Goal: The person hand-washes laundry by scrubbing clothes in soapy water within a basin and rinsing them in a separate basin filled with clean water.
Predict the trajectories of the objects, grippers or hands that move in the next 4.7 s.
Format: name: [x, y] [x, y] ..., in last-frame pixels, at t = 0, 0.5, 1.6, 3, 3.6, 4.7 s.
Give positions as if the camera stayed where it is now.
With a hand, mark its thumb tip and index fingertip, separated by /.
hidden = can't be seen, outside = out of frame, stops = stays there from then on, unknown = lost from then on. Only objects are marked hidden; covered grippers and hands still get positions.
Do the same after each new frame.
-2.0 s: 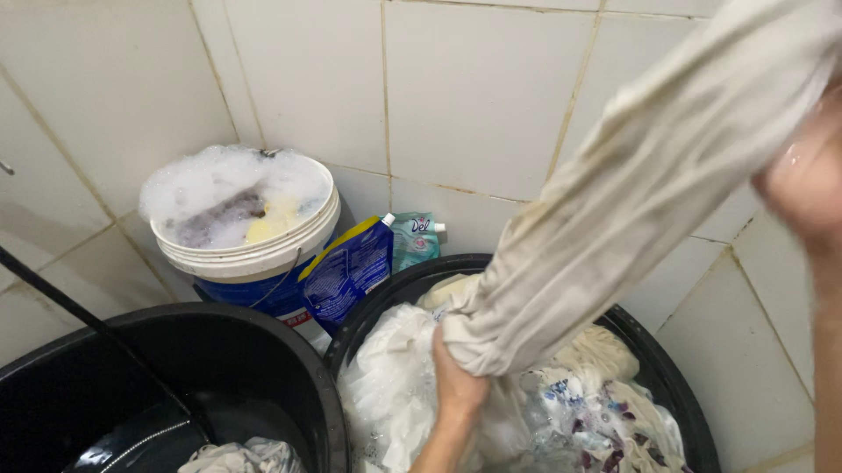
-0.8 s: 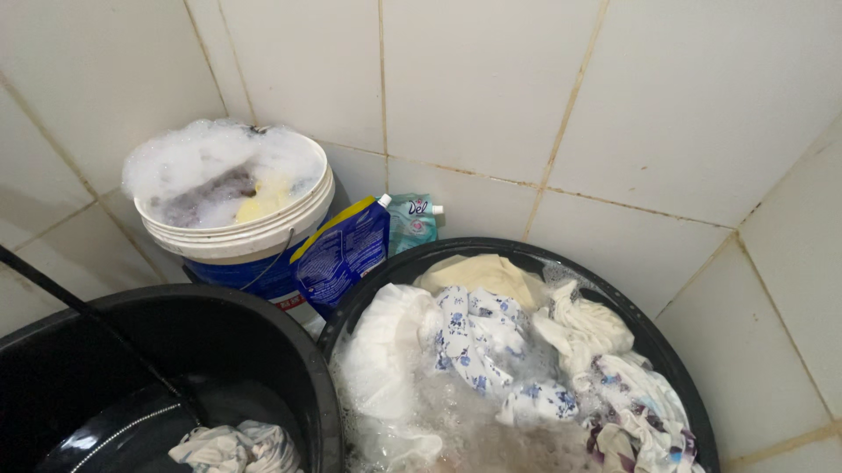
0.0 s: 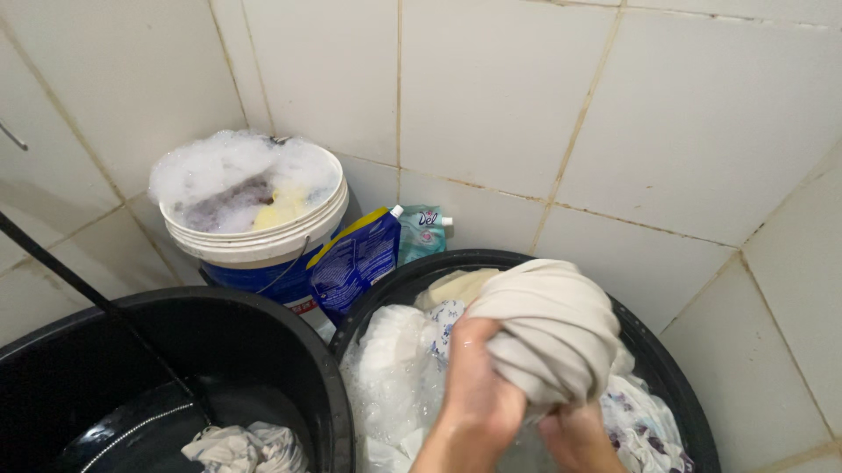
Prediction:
plain off-white garment: [546, 335] [512, 346] [511, 380] [423, 364] [245, 414] outside
left hand: [492, 312]/[517, 291] [433, 346]/[511, 344] [453, 340]/[479, 349] [371, 350]/[407, 336] [173, 422]/[226, 393] [132, 454]/[129, 462]
right hand: [568, 337]/[545, 321] [538, 322]/[538, 306] [546, 336]/[536, 335] [468, 317]/[462, 306] [249, 376]/[287, 345] outside/[231, 472]

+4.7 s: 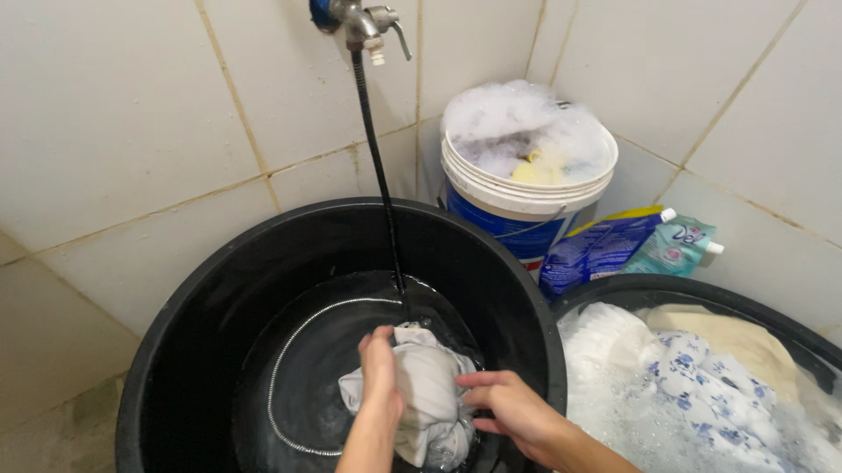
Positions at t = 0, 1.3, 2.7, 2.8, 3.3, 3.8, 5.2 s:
plain off-white garment: [426, 392] [464, 410] stops
left hand: [389, 326]/[374, 329] outside outside/[677, 437] outside/[678, 451] [731, 443]/[696, 459] [745, 329]/[734, 377] [730, 466]/[720, 466]
right hand: [467, 394]/[455, 383] outside outside outside outside outside outside

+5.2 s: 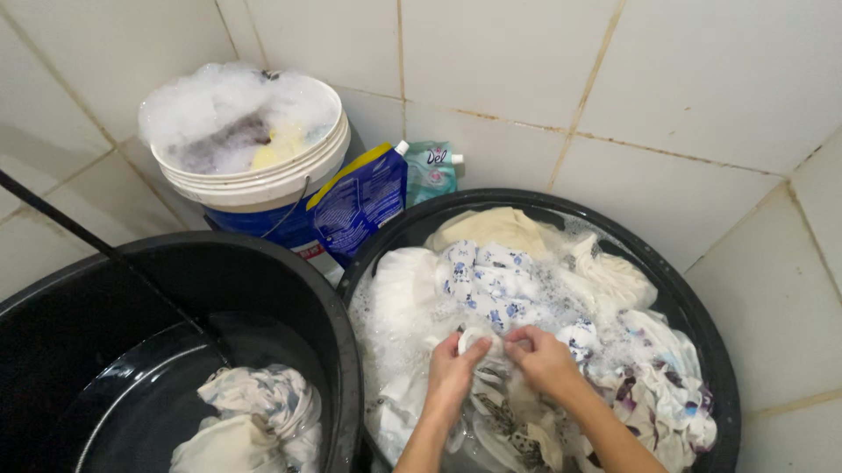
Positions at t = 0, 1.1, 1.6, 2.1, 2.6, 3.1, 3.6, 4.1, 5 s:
cream garment with dark leaf print: [507, 407] [520, 395] [504, 362] [501, 375] [520, 375] [530, 361] [499, 373] [517, 364] [525, 346]
left hand: [486, 340]/[485, 342] [483, 360]/[462, 364] [462, 415]/[476, 380] [430, 360]/[429, 354] [469, 377]/[453, 374] [463, 338]/[472, 344] [467, 330]/[475, 308] [543, 429]/[518, 412] [451, 327]/[430, 332]
right hand: [511, 347]/[514, 340] [554, 352]/[562, 350] [520, 449]/[512, 416] [549, 364]/[548, 358] [548, 335]/[543, 341] [608, 296]/[609, 304] [502, 358]/[505, 356] [555, 350]/[548, 350] [593, 300]/[598, 298]

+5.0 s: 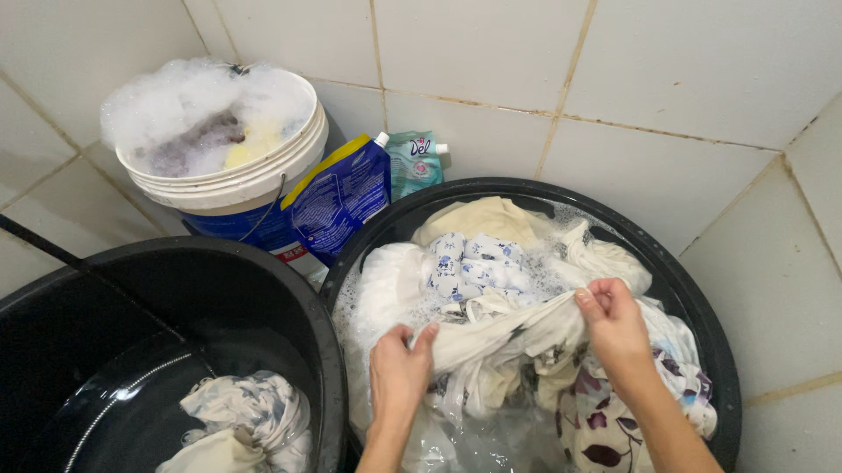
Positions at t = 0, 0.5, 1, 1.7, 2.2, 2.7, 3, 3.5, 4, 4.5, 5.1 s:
cream garment with dark leaf print: [507, 344] [496, 345] [490, 375] [500, 356] [522, 342] [489, 311] [503, 358] [494, 365] [472, 371] [472, 409] [505, 405]
left hand: [429, 327]/[408, 333] [457, 353]/[451, 365] [422, 307]/[407, 309] [448, 376]/[425, 337] [468, 360]/[455, 354] [472, 265]/[508, 264] [470, 329]/[466, 316] [425, 339]/[464, 327] [420, 361]/[444, 344] [444, 371]/[464, 371] [467, 383]/[477, 393]
right hand: [576, 293]/[582, 291] [479, 399]/[499, 389] [537, 305]/[531, 299] [556, 308]/[546, 315] [581, 278]/[565, 263] [506, 356]/[535, 337] [536, 295]/[506, 303] [534, 286]/[499, 305] [518, 377]/[491, 369] [525, 394]/[505, 390] [537, 382]/[512, 379]

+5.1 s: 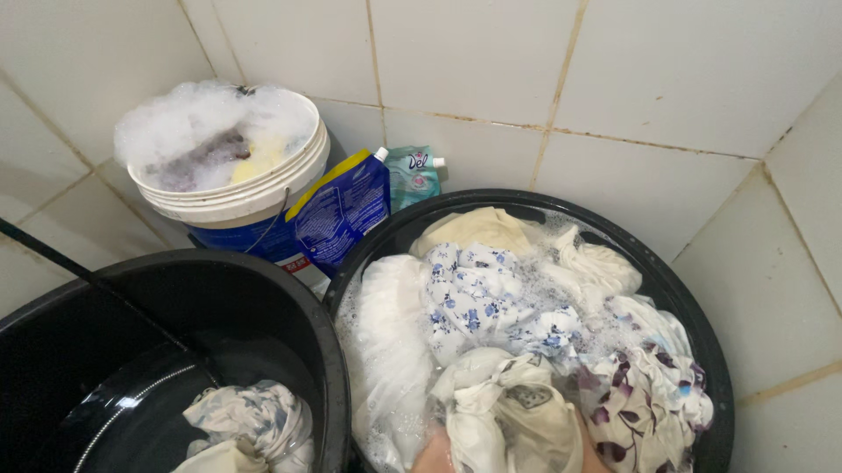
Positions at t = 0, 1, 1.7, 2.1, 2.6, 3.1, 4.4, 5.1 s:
cream garment with dark leaf print: [507, 414] [481, 413] [497, 377] [525, 340] [567, 321] [500, 376] [497, 380] [514, 345]
left hand: [469, 392]/[479, 402] [464, 353]/[438, 360] [439, 282]/[457, 288] [514, 283]/[528, 300] [510, 370]/[500, 370] [440, 292]/[454, 307] [414, 359]/[417, 346] [398, 336]/[359, 275]
right hand: [538, 391]/[514, 388] [506, 403]/[509, 396] [542, 257]/[530, 263] [567, 182]/[551, 194] [702, 145]/[685, 181] [531, 337]/[540, 330] [568, 384]/[567, 376] [649, 346]/[642, 319]

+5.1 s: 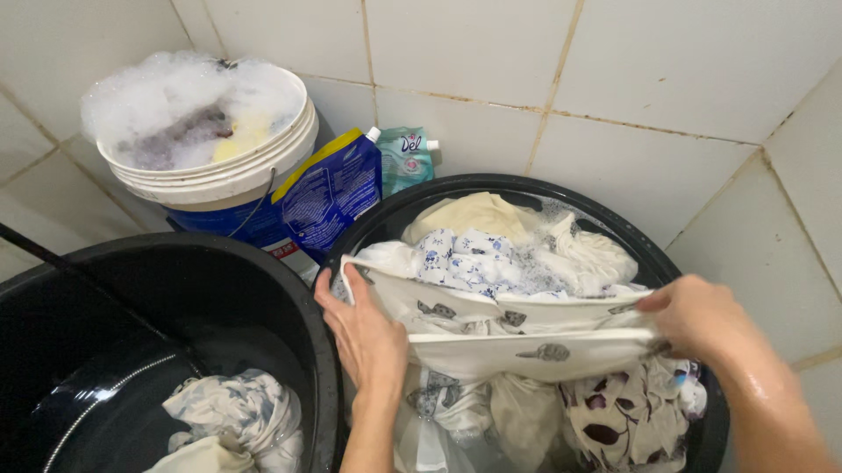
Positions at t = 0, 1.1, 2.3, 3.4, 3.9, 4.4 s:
cream garment with dark leaf print: [507, 335] [487, 405] [530, 415] [494, 393] [585, 263] [471, 367]
left hand: [387, 327]/[346, 264] [449, 420]/[440, 363] [560, 242]/[543, 252] [526, 403]/[480, 323] [469, 307]/[453, 277] [479, 418]/[458, 378]
right hand: [641, 334]/[633, 308] [541, 419]/[524, 390] [555, 274]/[556, 258] [485, 304]/[479, 308] unknown

